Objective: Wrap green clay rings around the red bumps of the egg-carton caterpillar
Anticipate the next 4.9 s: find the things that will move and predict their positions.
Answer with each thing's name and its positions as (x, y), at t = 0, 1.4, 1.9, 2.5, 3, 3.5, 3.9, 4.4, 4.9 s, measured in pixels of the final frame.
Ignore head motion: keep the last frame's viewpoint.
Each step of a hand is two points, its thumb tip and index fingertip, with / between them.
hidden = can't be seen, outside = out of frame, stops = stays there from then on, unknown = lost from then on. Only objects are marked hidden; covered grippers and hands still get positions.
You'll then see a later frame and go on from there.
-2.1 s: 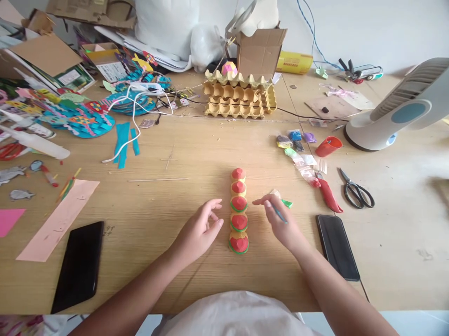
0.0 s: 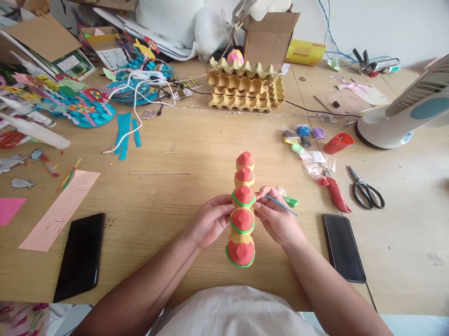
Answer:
thin blue sculpting tool: (280, 203) (281, 220) (278, 212) (273, 211) (276, 211) stops
left hand: (237, 203)/(242, 200) (233, 197)/(243, 206) (232, 197)/(239, 209) (232, 200)/(245, 205) (234, 202)/(241, 210) (234, 203)/(241, 212) (235, 202)/(246, 212) stops
right hand: (255, 202)/(263, 198) (261, 211)/(259, 211) (256, 210)/(264, 215) (251, 212)/(258, 213) (251, 212)/(260, 215) (253, 212)/(261, 215) (255, 211)/(263, 215) (255, 212)/(263, 216) (256, 214)/(264, 219)

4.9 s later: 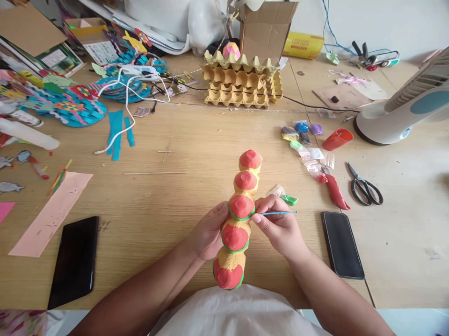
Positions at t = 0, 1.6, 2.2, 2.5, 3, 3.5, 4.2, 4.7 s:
thin blue sculpting tool: (276, 213) (272, 217) (272, 215) (273, 211) (282, 220) (275, 216) (281, 213) (277, 218)
right hand: (254, 215)/(263, 219) (250, 217)/(257, 221) (250, 214)/(256, 218) (256, 210)/(260, 214) (261, 199)/(254, 210) (255, 207)/(255, 215) (257, 199)/(262, 212) (249, 209)/(248, 209)

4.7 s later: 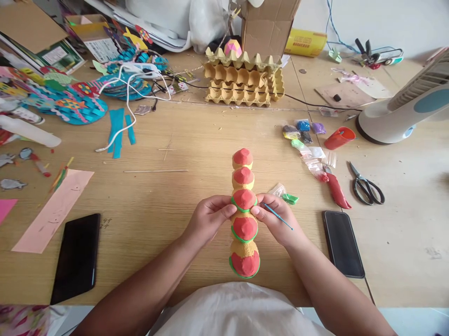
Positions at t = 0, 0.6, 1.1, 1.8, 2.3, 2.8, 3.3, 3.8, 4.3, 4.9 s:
red and yellow egg-carton caterpillar: (243, 208) (243, 209) (243, 213) (245, 206) (242, 202) (241, 201) (240, 201) (238, 199) (238, 198) (239, 201)
thin blue sculpting tool: (279, 217) (277, 218) (278, 217) (278, 213) (278, 205) (277, 214) (275, 199) (273, 201) stops
left hand: (236, 205)/(240, 203) (236, 206)/(238, 205) (233, 206)/(237, 211) (235, 205)/(243, 203) (236, 203)/(240, 199) (234, 201)/(239, 197) stops
right hand: (251, 207)/(249, 207) (248, 212)/(250, 211) (258, 209)/(253, 213) (259, 202)/(254, 207) (271, 189)/(254, 195) (257, 207)/(259, 207) (255, 201)/(260, 202) (255, 202)/(259, 202) stops

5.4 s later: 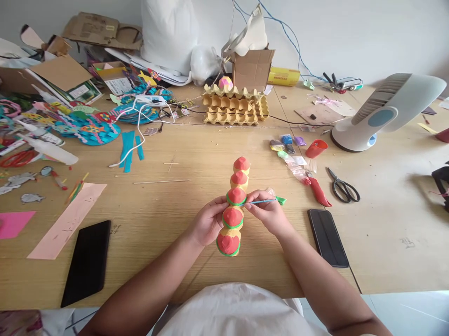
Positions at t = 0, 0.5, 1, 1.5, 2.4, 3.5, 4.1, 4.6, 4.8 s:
right hand: (246, 204)/(248, 203) (244, 205)/(249, 203) (245, 206)/(250, 205) (247, 206)/(252, 208) (248, 204)/(254, 207) (250, 205)/(256, 208) (253, 202)/(259, 207) (254, 201)/(261, 207) (250, 205)/(254, 207)

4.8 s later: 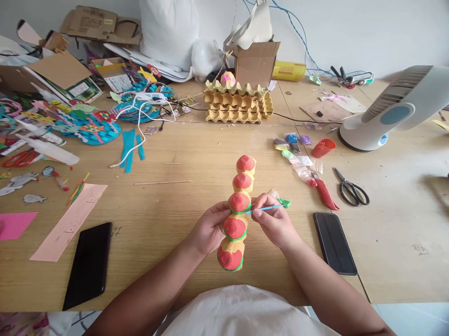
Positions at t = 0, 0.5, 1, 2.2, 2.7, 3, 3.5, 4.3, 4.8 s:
left hand: (233, 209)/(238, 206) (232, 208)/(236, 205) (232, 208)/(236, 203) (234, 213)/(239, 208) (239, 218)/(236, 220) (230, 211)/(236, 211) (232, 201)/(236, 206) (227, 203)/(229, 205) (227, 204)/(230, 204)

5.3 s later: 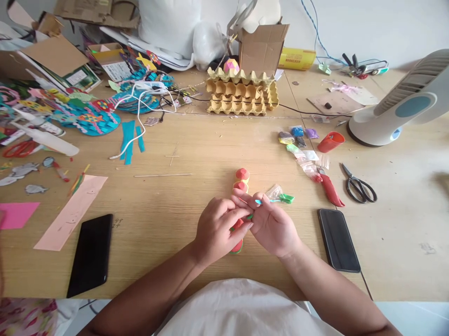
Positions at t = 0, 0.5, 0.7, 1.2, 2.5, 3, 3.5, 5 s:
thin blue sculpting tool: (262, 202) (301, 191) (295, 197) (278, 210) (275, 218) (273, 232) (267, 232) (270, 226)
clear bag of green clay: (281, 196) (281, 196) (279, 195) (258, 199) (252, 205) (246, 198) (242, 196) (242, 205)
left hand: (248, 220)/(250, 213) (236, 205)/(237, 206) (234, 200)/(230, 198) (232, 197)/(232, 192) (238, 206)/(240, 208) (242, 211)/(238, 214) (243, 213)/(243, 217) (228, 196)/(228, 201)
right hand: (261, 196)/(257, 202) (288, 178)/(278, 175) (277, 193)/(284, 188) (254, 202)/(258, 200) (252, 203)/(251, 203) (246, 215)/(248, 214) (247, 213)/(247, 222) (250, 213)/(247, 199)

